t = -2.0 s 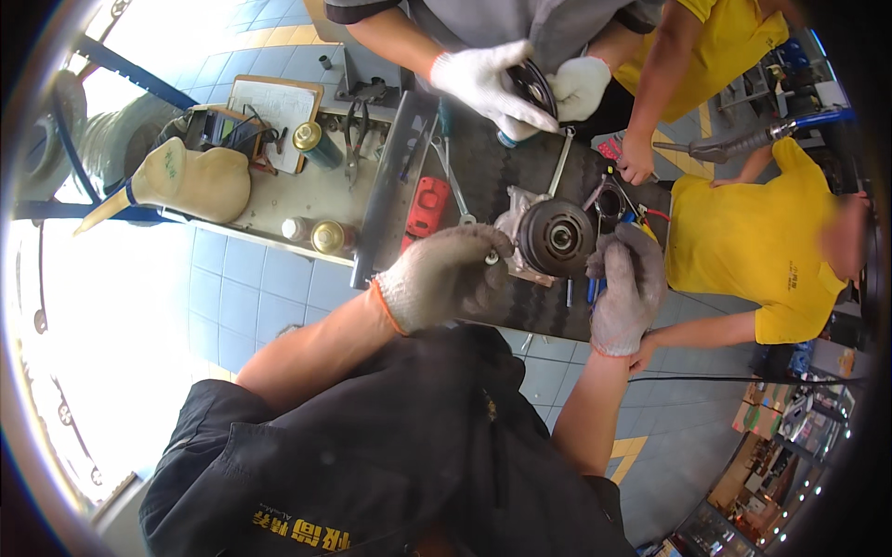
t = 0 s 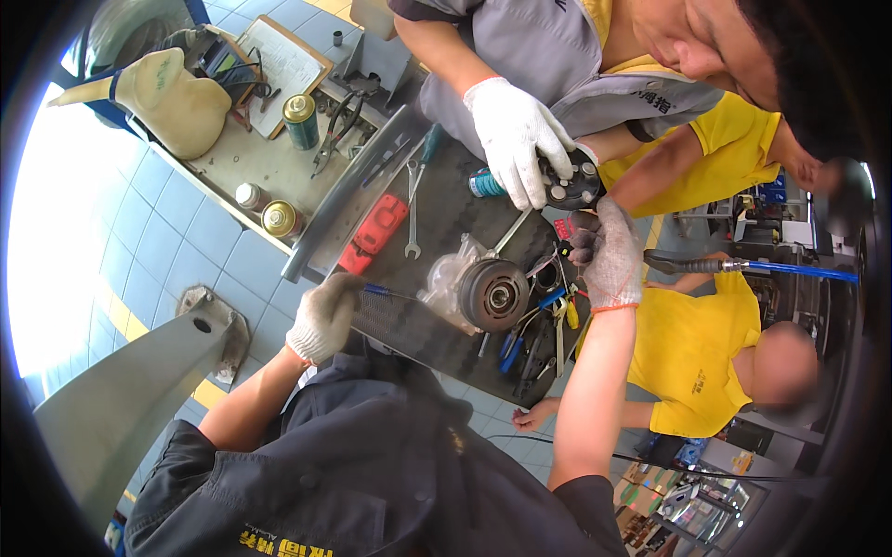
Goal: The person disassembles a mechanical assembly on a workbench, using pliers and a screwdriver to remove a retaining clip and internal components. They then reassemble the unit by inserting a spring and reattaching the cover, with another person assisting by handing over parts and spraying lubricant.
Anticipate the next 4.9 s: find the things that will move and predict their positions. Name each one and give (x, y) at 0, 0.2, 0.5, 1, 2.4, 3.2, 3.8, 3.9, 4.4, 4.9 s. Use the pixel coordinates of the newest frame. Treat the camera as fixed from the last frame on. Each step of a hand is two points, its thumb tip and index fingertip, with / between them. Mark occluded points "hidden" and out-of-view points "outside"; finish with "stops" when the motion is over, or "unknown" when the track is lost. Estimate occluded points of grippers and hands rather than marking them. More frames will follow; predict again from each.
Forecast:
black round clutch plate with silver rivets: (573, 180) (573, 180) (573, 180) (573, 180) (573, 180) (533, 305) (533, 299) (534, 297) (542, 299) (525, 296)
left hand: (348, 298)/(360, 286) (344, 295)/(356, 284) (363, 272)/(394, 305) (437, 286)/(466, 327) (431, 346)/(433, 357) (467, 309)/(457, 295) (472, 302)/(458, 306) (470, 299)/(458, 305) (476, 298)/(453, 304) (458, 316)/(457, 283)
right hand: (605, 201)/(592, 200) (604, 202)/(590, 203) (580, 265)/(572, 252) (447, 343)/(453, 307) (524, 334)/(532, 321) (520, 306)/(521, 294) (514, 312)/(526, 293) (514, 312)/(526, 293) (511, 314)/(522, 298) (503, 326)/(527, 263)

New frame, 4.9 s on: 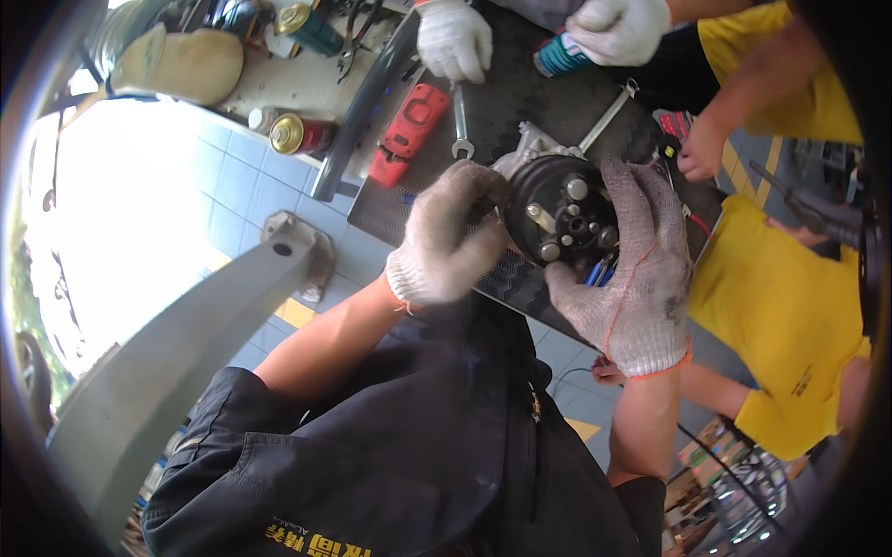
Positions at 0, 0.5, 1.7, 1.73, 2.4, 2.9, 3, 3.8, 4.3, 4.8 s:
black round clutch plate with silver rivets: (571, 220) (690, 229) (761, 257) (760, 255) (773, 265) (761, 261) (761, 261) (712, 234) (586, 221) (574, 233)
silver compressor with black pulley: (532, 178) (520, 188) (530, 191) (530, 191) (531, 191) (532, 190) (532, 190) (524, 186) (537, 192) (554, 201)
left hand: (505, 238)/(506, 190) (562, 235)/(548, 168) (569, 262)/(547, 167) (569, 263)/(548, 167) (567, 241)/(551, 173) (567, 247)/(552, 173) (566, 249)/(552, 174) (572, 236)/(551, 168) (569, 167)/(541, 139) (549, 163)/(532, 150)
right hand: (571, 257)/(606, 162) (618, 276)/(626, 137) (640, 300)/(694, 142) (641, 301)/(693, 144) (674, 269)/(691, 146) (645, 267)/(679, 153) (645, 272)/(681, 151) (587, 298)/(643, 138) (635, 150)/(619, 132) (586, 143)/(576, 142)

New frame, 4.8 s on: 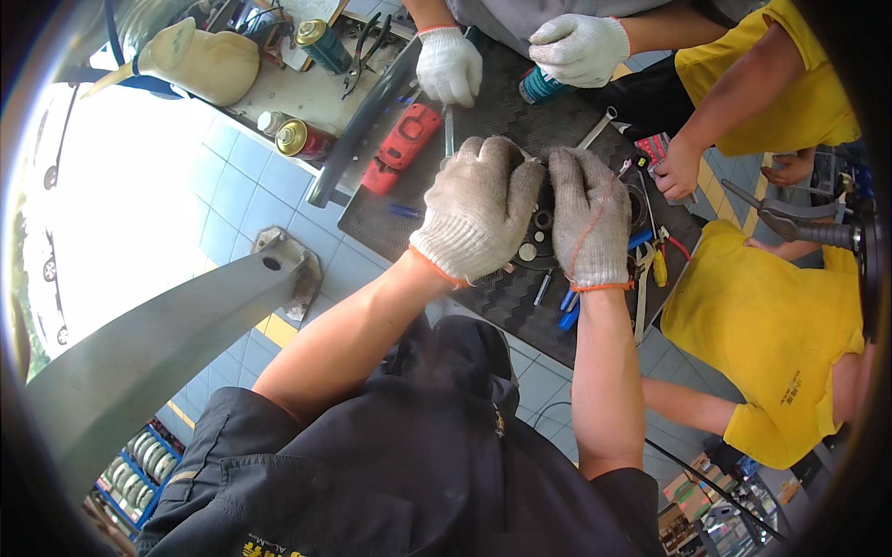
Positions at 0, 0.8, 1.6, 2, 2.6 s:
black round clutch plate with silver rivets: (542, 223) (547, 224) (544, 224) (543, 224) (576, 211)
silver compressor with black pulley: (530, 209) (534, 204) (526, 182) (536, 199) hidden
left hand: (525, 170)/(512, 162) (540, 177)/(515, 166) (535, 181)/(514, 166) (527, 170)/(518, 163) (522, 262)/(534, 195)
right hand: (559, 152)/(552, 156) (560, 153)/(550, 158) (556, 154)/(550, 156) (558, 155)/(554, 158) (516, 251)/(566, 158)

